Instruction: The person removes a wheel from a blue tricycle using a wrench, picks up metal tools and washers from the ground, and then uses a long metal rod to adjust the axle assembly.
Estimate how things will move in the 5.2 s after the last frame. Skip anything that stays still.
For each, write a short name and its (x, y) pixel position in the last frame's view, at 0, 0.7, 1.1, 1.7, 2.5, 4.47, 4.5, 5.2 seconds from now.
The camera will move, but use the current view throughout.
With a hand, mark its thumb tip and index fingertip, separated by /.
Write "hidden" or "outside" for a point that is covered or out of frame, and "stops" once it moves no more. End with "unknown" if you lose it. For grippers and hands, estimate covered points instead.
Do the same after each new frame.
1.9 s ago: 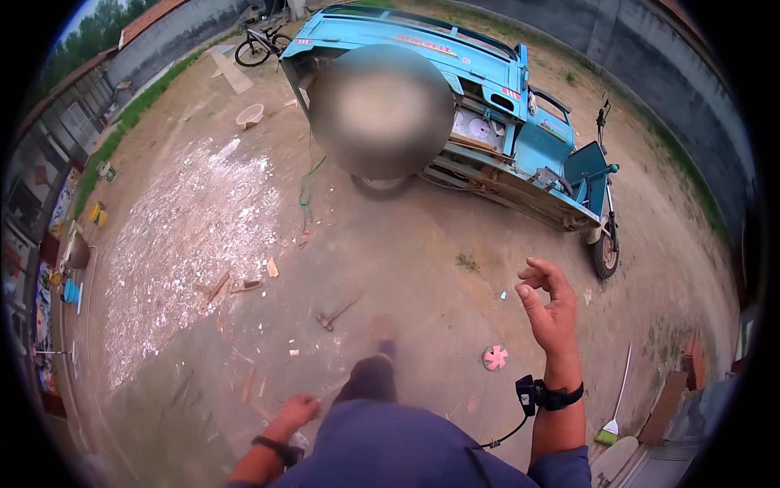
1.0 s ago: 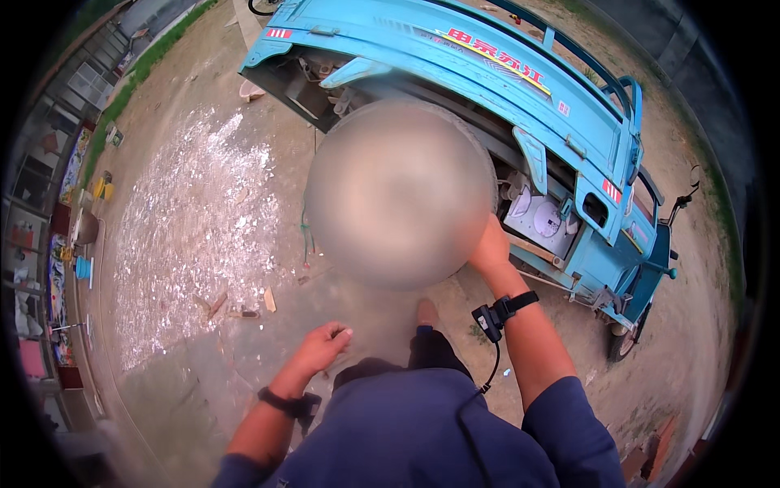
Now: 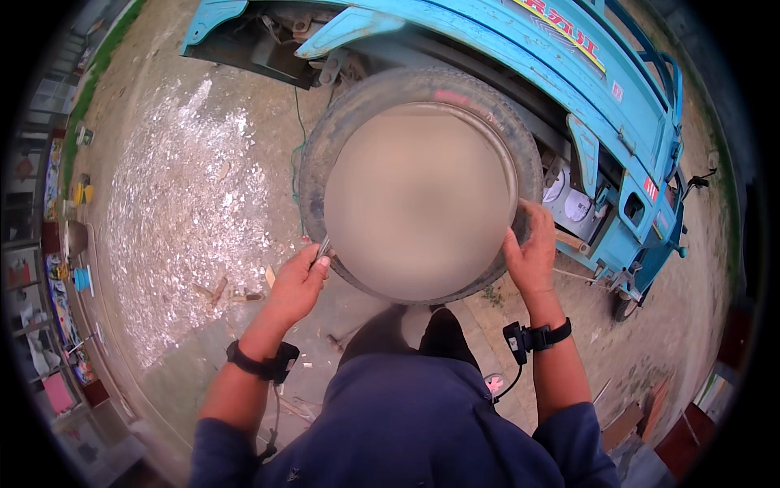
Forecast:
silver combination wrench: (325, 245) (322, 193) (320, 189) (421, 251) (481, 158) (534, 251) (533, 251) (521, 267)
wheel with beige rim and black tire: (420, 190) (418, 190) (417, 191) (421, 193) (424, 192) (410, 195) stops
left hand: (327, 261)/(331, 262) (313, 197)/(302, 194) (315, 192)/(302, 190) (434, 270)/(442, 274) (402, 203)/(402, 203) (391, 190)/(400, 178) (391, 191)/(400, 178) (399, 188)/(400, 174)
right hand: (503, 228)/(524, 204) (506, 196)/(543, 180) (505, 199)/(541, 184) (492, 249)/(520, 240) (543, 134)/(518, 139) (545, 206)/(538, 230) (542, 206)/(535, 230) (529, 216)/(523, 242)

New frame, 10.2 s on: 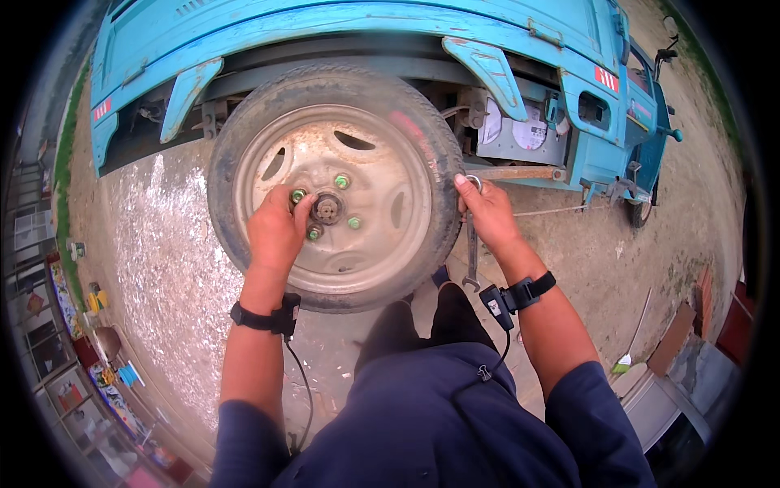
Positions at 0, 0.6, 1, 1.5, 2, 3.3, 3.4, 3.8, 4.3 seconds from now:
greenish metal lug nut: (297, 195) (299, 195) (299, 195) (298, 196) (279, 204) hidden hidden hidden hidden
small metal washer: hidden hidden hidden hidden (302, 194) (302, 194) (300, 194) (267, 207) hidden
left hand: (307, 201)/(297, 187) (310, 199)/(294, 192) (308, 201)/(296, 187) (311, 198)/(295, 193) (276, 203)/(279, 197) (307, 201)/(295, 190) (305, 200)/(293, 189) (265, 212)/(263, 196) (308, 202)/(296, 186)

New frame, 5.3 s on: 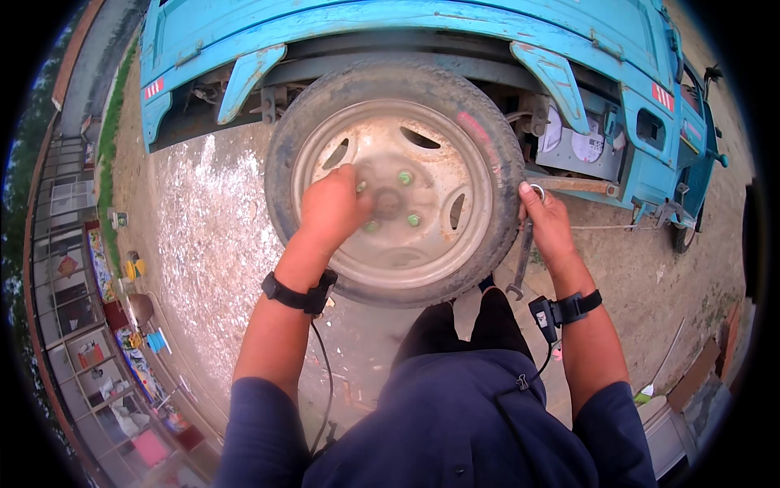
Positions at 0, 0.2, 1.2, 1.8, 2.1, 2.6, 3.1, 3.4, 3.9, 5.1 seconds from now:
silver combination wrench: (526, 244) (527, 243) (501, 230) (401, 281) (342, 327) (337, 333) (346, 324) (330, 329) (326, 318) (385, 263)
wheel with beige rim and black tire: (391, 195) (391, 195) (391, 194) (391, 194) (391, 194) (391, 194) (391, 194) (391, 194) (391, 194) (413, 183)
left hand: (364, 195)/(352, 183) (362, 200)/(349, 191) (364, 299)/(368, 293) (387, 379)/(388, 374) (395, 399)/(396, 396) (393, 382)/(391, 382) (358, 340)/(377, 317) (330, 334)/(338, 317) (328, 348)/(323, 340) (389, 304)/(393, 313)
right hand: (524, 184)/(525, 212) (525, 183)/(526, 212) (557, 152)/(532, 177) (373, 203)/(373, 219) (295, 285)/(316, 293) (299, 297)/(315, 302) (337, 286)/(345, 288) (358, 327)/(357, 318) (441, 179)/(441, 155) (508, 155)/(520, 143)

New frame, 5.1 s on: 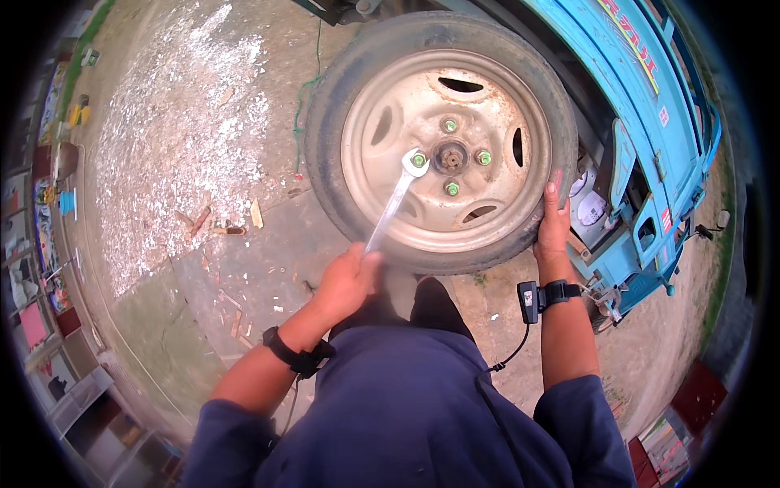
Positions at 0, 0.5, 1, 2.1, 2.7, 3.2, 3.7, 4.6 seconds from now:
silver combination wrench: (390, 211) (395, 200) (417, 211) (327, 180) (394, 206) (445, 203) (418, 51) (458, 203)
greenish metal lug nut: (418, 160) (419, 145) (422, 142) hidden (417, 142) (427, 141) stops
left hand: (377, 255)/(372, 265) (385, 248)/(389, 260) (438, 288)/(421, 234) (286, 203)/(279, 199) (387, 297)/(397, 263) (470, 294)/(473, 279) outside (489, 288)/(499, 270)
right hand: (552, 183)/(552, 177) (566, 168)/(575, 155) (549, 124)/(572, 110) (544, 128)/(568, 113) stops

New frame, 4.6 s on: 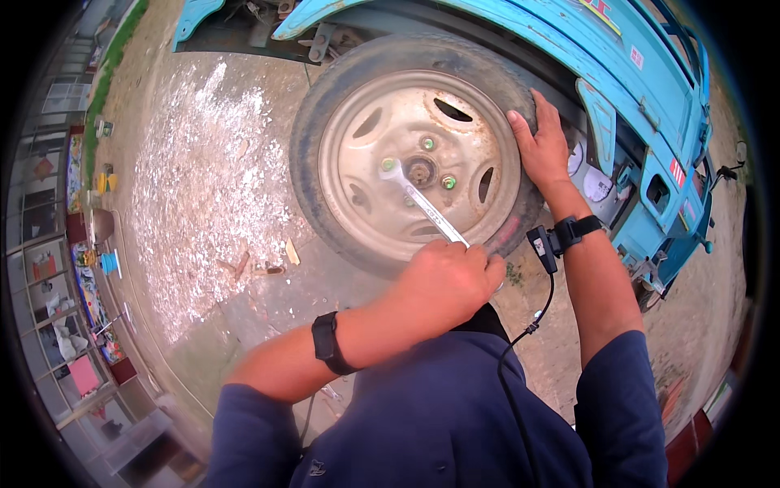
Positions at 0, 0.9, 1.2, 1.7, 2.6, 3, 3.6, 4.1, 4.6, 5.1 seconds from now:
silver combination wrench: (433, 213) (398, 240) (436, 221) (455, 190) (359, 214) (363, 209) (567, 234) (548, 236) stops
left hand: (479, 289)/(484, 270) (408, 301)/(404, 271) (471, 263)/(480, 243) (394, 196)/(367, 165) (336, 182)/(298, 160) (328, 176)/(290, 153) (387, 176)/(394, 162) (390, 177)/(390, 160) (390, 173)/(383, 159) (390, 180)/(387, 164)
right hand: (511, 114)/(534, 91) (512, 116)/(536, 91) (494, 207)/(490, 154) (497, 213)/(504, 177) (306, 293)/(326, 284) (340, 314)/(364, 303) (571, 176)/(551, 214) (566, 173)/(548, 203) stops

